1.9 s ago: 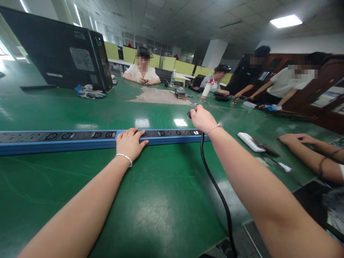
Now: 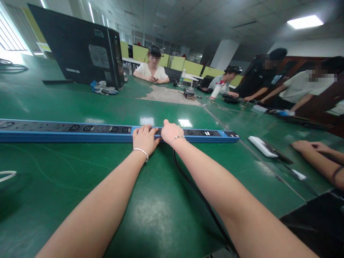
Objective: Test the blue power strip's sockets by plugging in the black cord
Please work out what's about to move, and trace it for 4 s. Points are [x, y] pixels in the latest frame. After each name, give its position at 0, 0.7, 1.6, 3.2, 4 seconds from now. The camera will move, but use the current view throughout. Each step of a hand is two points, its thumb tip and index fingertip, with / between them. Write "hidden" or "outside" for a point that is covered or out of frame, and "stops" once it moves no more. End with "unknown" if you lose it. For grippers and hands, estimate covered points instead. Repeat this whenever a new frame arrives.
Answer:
black power cord with plug: [186, 178] [191, 168] [160, 172] [149, 167] [125, 180]
left hand: [160, 137]/[157, 129] [161, 138]/[158, 130] [127, 138]/[119, 125] [103, 136]/[81, 123] [100, 136]/[83, 124]
right hand: [165, 129]/[164, 127] [174, 108]/[176, 109] [139, 122]/[141, 121] [123, 101]/[126, 103] [95, 125]/[100, 121]

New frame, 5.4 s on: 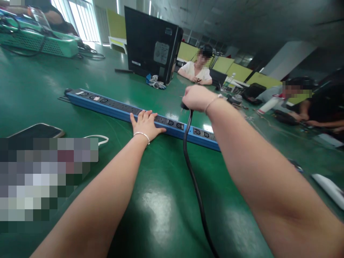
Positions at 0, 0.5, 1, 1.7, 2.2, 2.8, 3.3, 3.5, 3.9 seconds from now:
black power cord with plug: hidden [201, 179] [195, 178] [192, 178] [208, 172] [222, 185] [220, 186] stops
left hand: [166, 128]/[157, 115] [165, 128]/[156, 115] [165, 128]/[156, 114] [179, 131]/[177, 122] [179, 131]/[178, 122] [179, 131]/[177, 122] [179, 131]/[177, 122] [183, 132]/[181, 121] [205, 142]/[205, 133]

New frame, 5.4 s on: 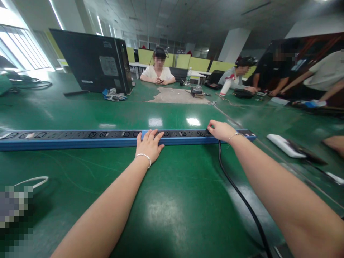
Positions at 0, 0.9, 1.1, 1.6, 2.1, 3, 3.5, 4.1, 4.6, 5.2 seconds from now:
black power cord with plug: [228, 178] [229, 177] [229, 176] [227, 180] [228, 181] [258, 183] [259, 183] [256, 182] stops
right hand: [208, 128]/[208, 129] [205, 129]/[206, 129] [206, 128]/[207, 129] [208, 130]/[207, 131] [208, 130]/[206, 131] [232, 128]/[235, 130] [232, 128]/[234, 129] [231, 128]/[235, 131] [229, 130]/[232, 131] [230, 130]/[232, 132]

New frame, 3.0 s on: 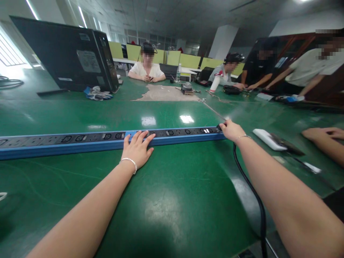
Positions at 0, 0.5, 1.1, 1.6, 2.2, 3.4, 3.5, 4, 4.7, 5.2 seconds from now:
black power cord with plug: [245, 178] [245, 178] [243, 177] [244, 178] [243, 178] [250, 174] [249, 174] [250, 176] [258, 174] [244, 178]
right hand: [220, 125]/[223, 126] [220, 125]/[222, 126] [219, 125]/[223, 127] [217, 126]/[221, 127] [218, 126]/[221, 128] [226, 125]/[228, 128] [225, 125]/[228, 128] [224, 126]/[227, 127] [237, 114]/[239, 118] [221, 124]/[222, 129]

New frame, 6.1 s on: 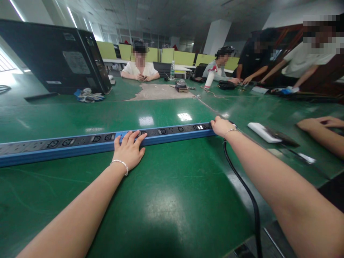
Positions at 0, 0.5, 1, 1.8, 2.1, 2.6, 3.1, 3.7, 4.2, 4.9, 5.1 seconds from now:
black power cord with plug: [236, 173] [238, 174] [237, 172] [220, 173] [214, 172] [213, 173] [217, 171] [181, 175] [174, 173] [170, 177] [170, 176]
left hand: [144, 147]/[145, 135] [143, 147]/[145, 135] [144, 147]/[145, 135] [144, 147]/[145, 135] [144, 147]/[146, 135] [144, 147]/[145, 135] [144, 147]/[146, 135] [144, 148]/[145, 134] [144, 147]/[146, 133] [144, 146]/[145, 134] [148, 136]/[145, 129]
right hand: [212, 121]/[215, 123] [209, 122]/[213, 124] [212, 122]/[214, 125] [197, 120]/[198, 122] [191, 122]/[192, 124] [189, 124]/[189, 123] [194, 113]/[196, 115] [157, 125]/[157, 126] [152, 127]/[152, 126] [151, 126]/[154, 128] [165, 127]/[164, 130]

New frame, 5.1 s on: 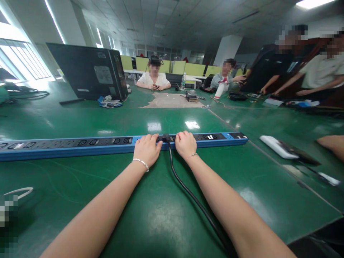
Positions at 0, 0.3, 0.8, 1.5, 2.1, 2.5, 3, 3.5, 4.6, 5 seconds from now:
black power cord with plug: [180, 181] [178, 182] [175, 180] [139, 180] [133, 185] [134, 188] [138, 188] [117, 184] [98, 195] [103, 199]
left hand: [162, 141]/[158, 135] [170, 134]/[167, 133] [170, 135]/[166, 134] [141, 124]/[134, 124] [138, 135]/[133, 135] [139, 136]/[135, 135] [140, 136]/[135, 136] [121, 120]/[113, 120] [106, 137]/[102, 138] [107, 136]/[102, 138]
right hand: [176, 135]/[175, 136] [178, 138]/[176, 133] [175, 138]/[171, 134] [175, 138]/[171, 134] [175, 138]/[171, 134] [175, 138]/[171, 134] [165, 143]/[164, 136] stops

